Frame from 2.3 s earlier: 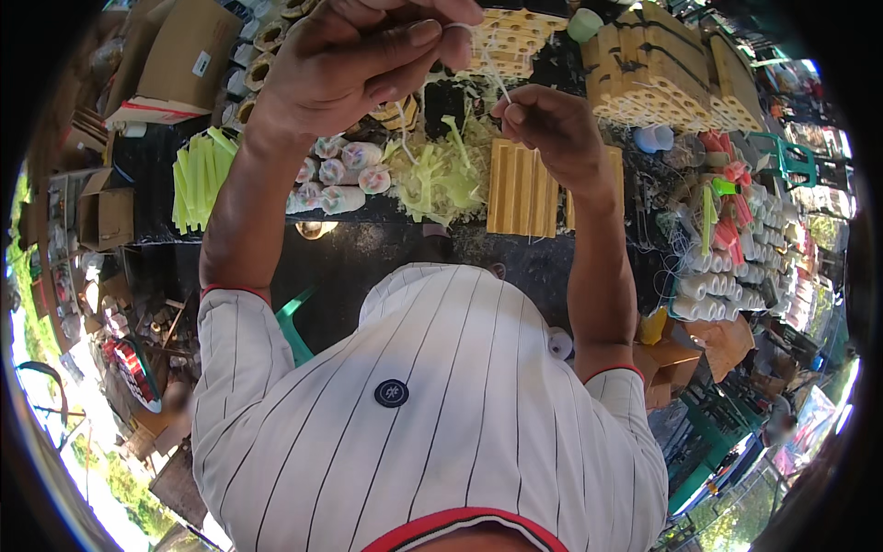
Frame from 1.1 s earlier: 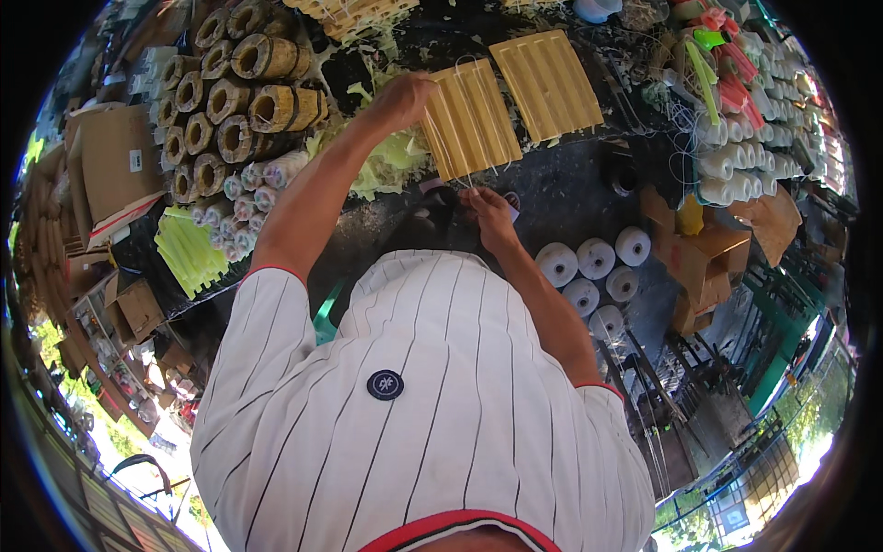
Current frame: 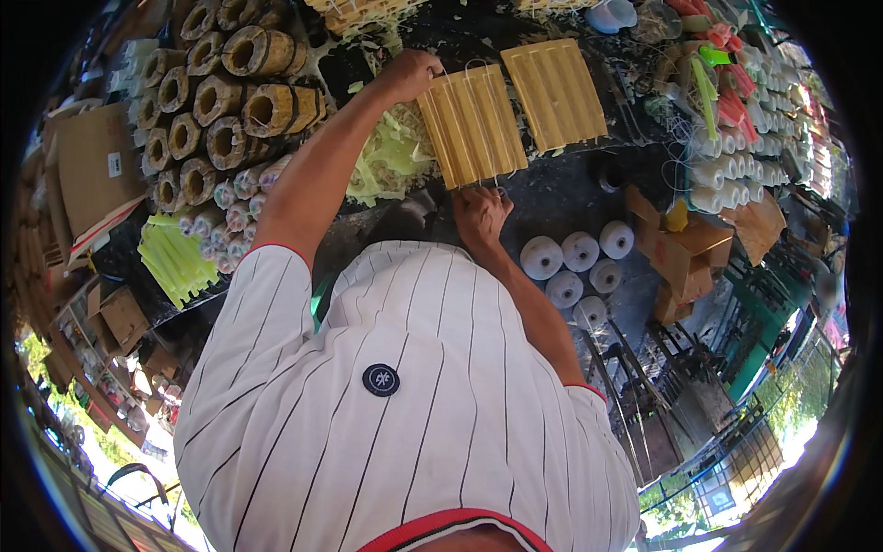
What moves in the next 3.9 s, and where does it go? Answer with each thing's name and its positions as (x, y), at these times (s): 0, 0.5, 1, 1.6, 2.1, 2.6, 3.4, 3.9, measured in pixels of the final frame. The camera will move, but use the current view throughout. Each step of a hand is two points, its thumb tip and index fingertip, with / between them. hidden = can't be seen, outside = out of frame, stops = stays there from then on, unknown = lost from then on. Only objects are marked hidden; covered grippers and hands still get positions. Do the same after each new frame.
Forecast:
yellow grooved mold half: (555, 94) (555, 94) (558, 92) (558, 92) (581, 98) (620, 139) (583, 116) (578, 107)
left hand: (430, 74)/(436, 70) (449, 75)/(429, 66) (537, 128)/(524, 114) (514, 100)/(503, 99) (554, 101)/(533, 91) (606, 171)/(580, 130) (425, 124)/(420, 101) (427, 108)/(422, 102)
right hand: (459, 196)/(462, 198) (470, 210)/(481, 200) (587, 109)/(596, 100) (543, 167)/(545, 147) (622, 108)/(621, 99) (608, 119)/(565, 113) (607, 75)/(600, 99) (545, 92)/(559, 77)

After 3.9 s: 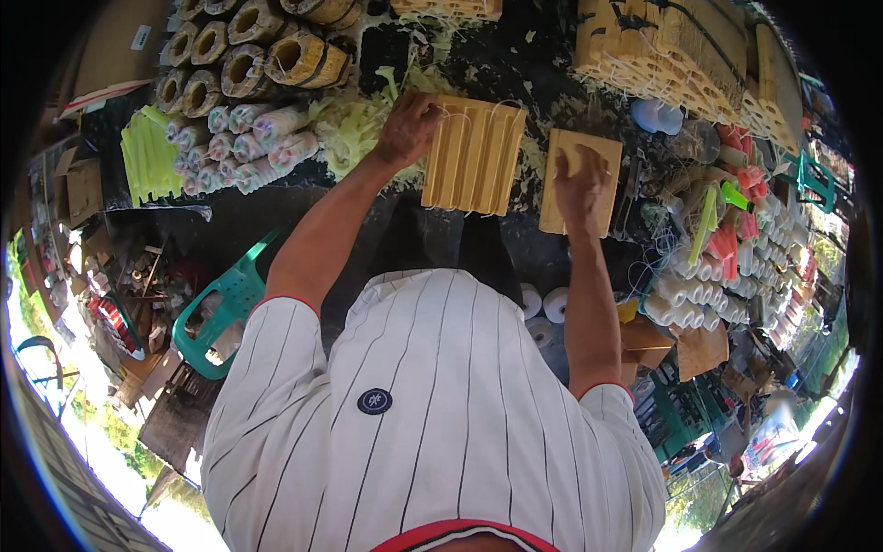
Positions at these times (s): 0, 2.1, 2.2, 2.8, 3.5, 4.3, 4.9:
left hand: (441, 119)/(439, 112) (470, 107)/(458, 83) (470, 108)/(458, 84) (470, 103)/(457, 80) (473, 103)/(459, 78) (473, 101)/(458, 74) (446, 93)/(438, 67)
right hand: (557, 155)/(578, 147) (455, 151)/(473, 126) (452, 152)/(472, 126) (460, 130)/(471, 124) (445, 201)/(460, 168) (438, 194)/(457, 161) (430, 233)/(447, 199)

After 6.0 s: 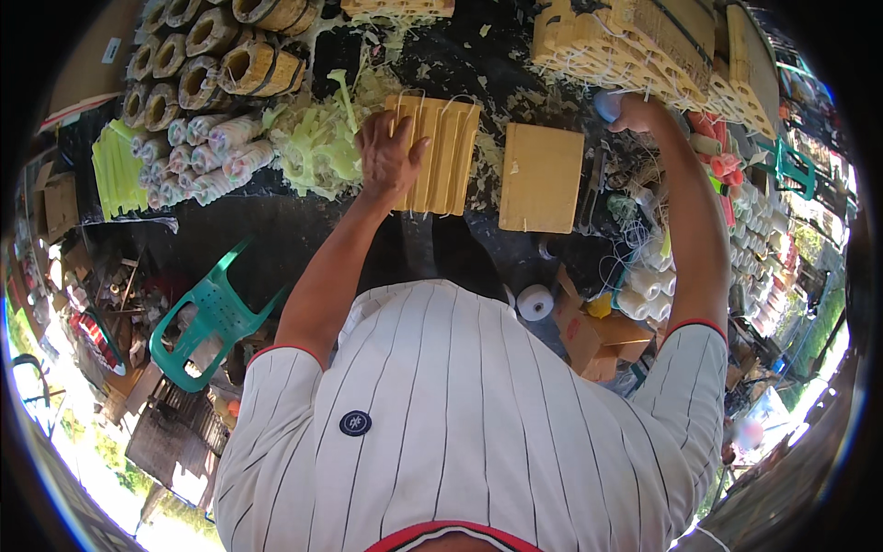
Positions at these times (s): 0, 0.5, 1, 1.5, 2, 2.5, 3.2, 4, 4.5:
left hand: (427, 139)/(412, 115) (472, 104)/(452, 79) (460, 98)/(447, 76) (465, 108)/(458, 82) (463, 111)/(454, 85) (447, 130)/(449, 111) (441, 107)/(449, 100) (441, 107)/(447, 99) (452, 115)/(452, 101)
right hand: (613, 131)/(629, 121) (613, 115)/(621, 116) (615, 115)/(628, 108) (500, 119)/(476, 98) (502, 115)/(478, 95) (507, 138)/(475, 108) (474, 114)/(480, 101) (480, 110)/(482, 105) (476, 102)/(477, 106)

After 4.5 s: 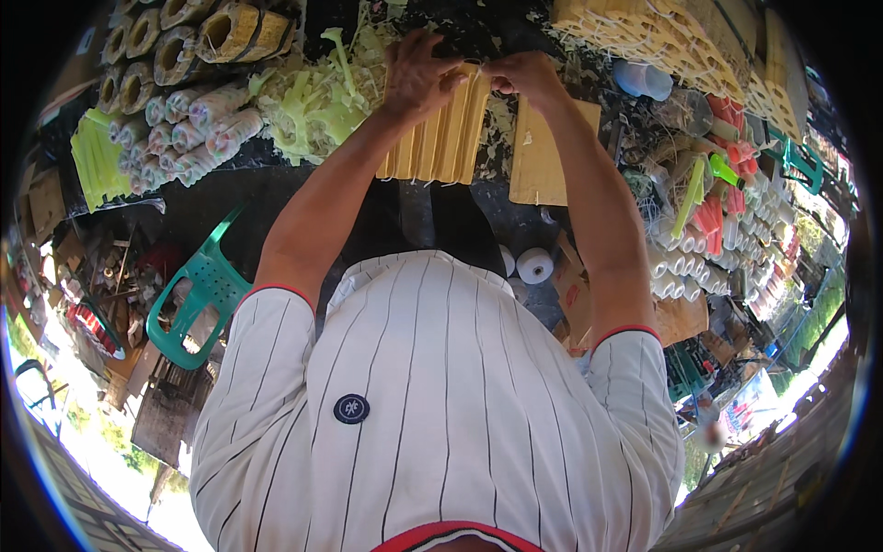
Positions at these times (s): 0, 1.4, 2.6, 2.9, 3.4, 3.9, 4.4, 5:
white wick string: (414, 137) (414, 137) (414, 137) (414, 137) (414, 137) (414, 137) (414, 137) (407, 112)
left hand: (459, 77)/(459, 62) (452, 74)/(467, 60) (457, 71)/(456, 51) (456, 71)/(456, 50) (458, 71)/(463, 40) (455, 79)/(456, 69) (467, 191)/(472, 169) (385, 60)/(383, 56)
right hand: (485, 64)/(486, 68) (481, 64)/(499, 56) (464, 65)/(464, 60) (465, 65)/(462, 62) (465, 61)/(468, 58) (569, 161)/(587, 157) (581, 183)/(577, 185) (577, 187)/(573, 181)

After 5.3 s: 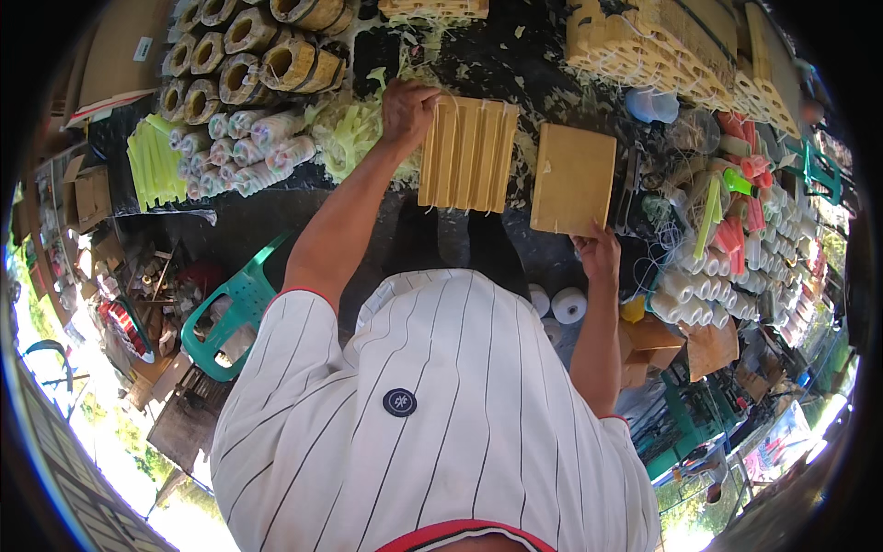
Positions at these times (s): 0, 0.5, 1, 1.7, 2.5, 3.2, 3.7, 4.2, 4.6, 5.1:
yellow grooved mold half: (468, 153) (468, 153) (468, 153) (468, 153) hidden hidden hidden hidden hidden (494, 196)
yellow grooved mold half: (573, 181) (572, 180) (570, 181) (571, 181) (472, 164) (473, 160) (469, 155) (467, 159) (474, 172) (485, 219)
white wick string: (447, 145) (447, 144) (444, 141) (445, 143) (446, 88) hidden hidden hidden hidden (465, 166)
left hand: (435, 94)/(434, 90) (440, 92)/(449, 91) (422, 92)/(423, 89) (439, 95)/(436, 96) (428, 83)/(424, 85) (439, 151)/(427, 151) (441, 144)/(426, 140) (439, 144)/(427, 139) (450, 163)/(448, 135) (455, 235)/(456, 193)
right hand: (594, 218)/(590, 213) (593, 216)/(589, 214) (589, 214)/(586, 217) (590, 217)/(586, 216) (499, 208)/(502, 187) (492, 200)/(500, 189) (493, 196)/(510, 193) (478, 178)/(512, 176) (483, 208)/(518, 192) (494, 243)/(529, 193)

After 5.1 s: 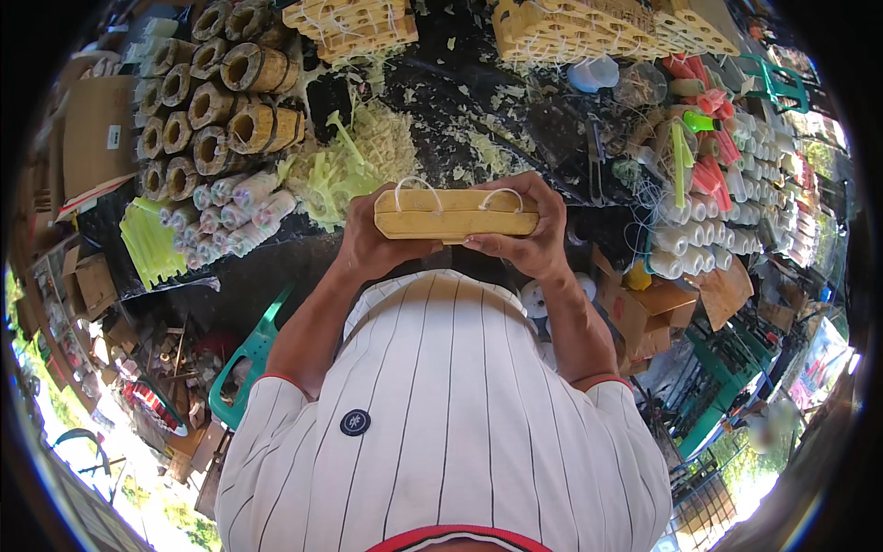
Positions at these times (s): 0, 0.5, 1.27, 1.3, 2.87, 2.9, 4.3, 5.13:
yellow grooved mold half: (455, 201) (448, 224) (437, 211) (441, 210) (483, 166) (484, 164) (491, 165) (425, 154)
yellow grooved mold half: (455, 225) (453, 245) (451, 226) (455, 224) (487, 180) (488, 178) (494, 178) (445, 163)
white wick string: (417, 182) (439, 207) (476, 166) (475, 171) (528, 161) (529, 159) hidden (458, 91)
black rubber band: hidden hidden hidden hidden hidden hidden (505, 168) (447, 120)
left hand: (435, 247)/(427, 208) (442, 260)/(429, 219) (430, 263)/(410, 231) (426, 261)/(407, 230) (456, 196)/(458, 167) (456, 195)/(458, 166) (459, 193)/(460, 167) (441, 194)/(410, 176)
right hand: (467, 243)/(489, 191) (464, 261)/(481, 197) (465, 202)/(474, 184) (488, 169)/(488, 166) (534, 159)/(533, 154) (535, 159)/(535, 155) (599, 145)/(595, 142) (542, 161)/(545, 136)

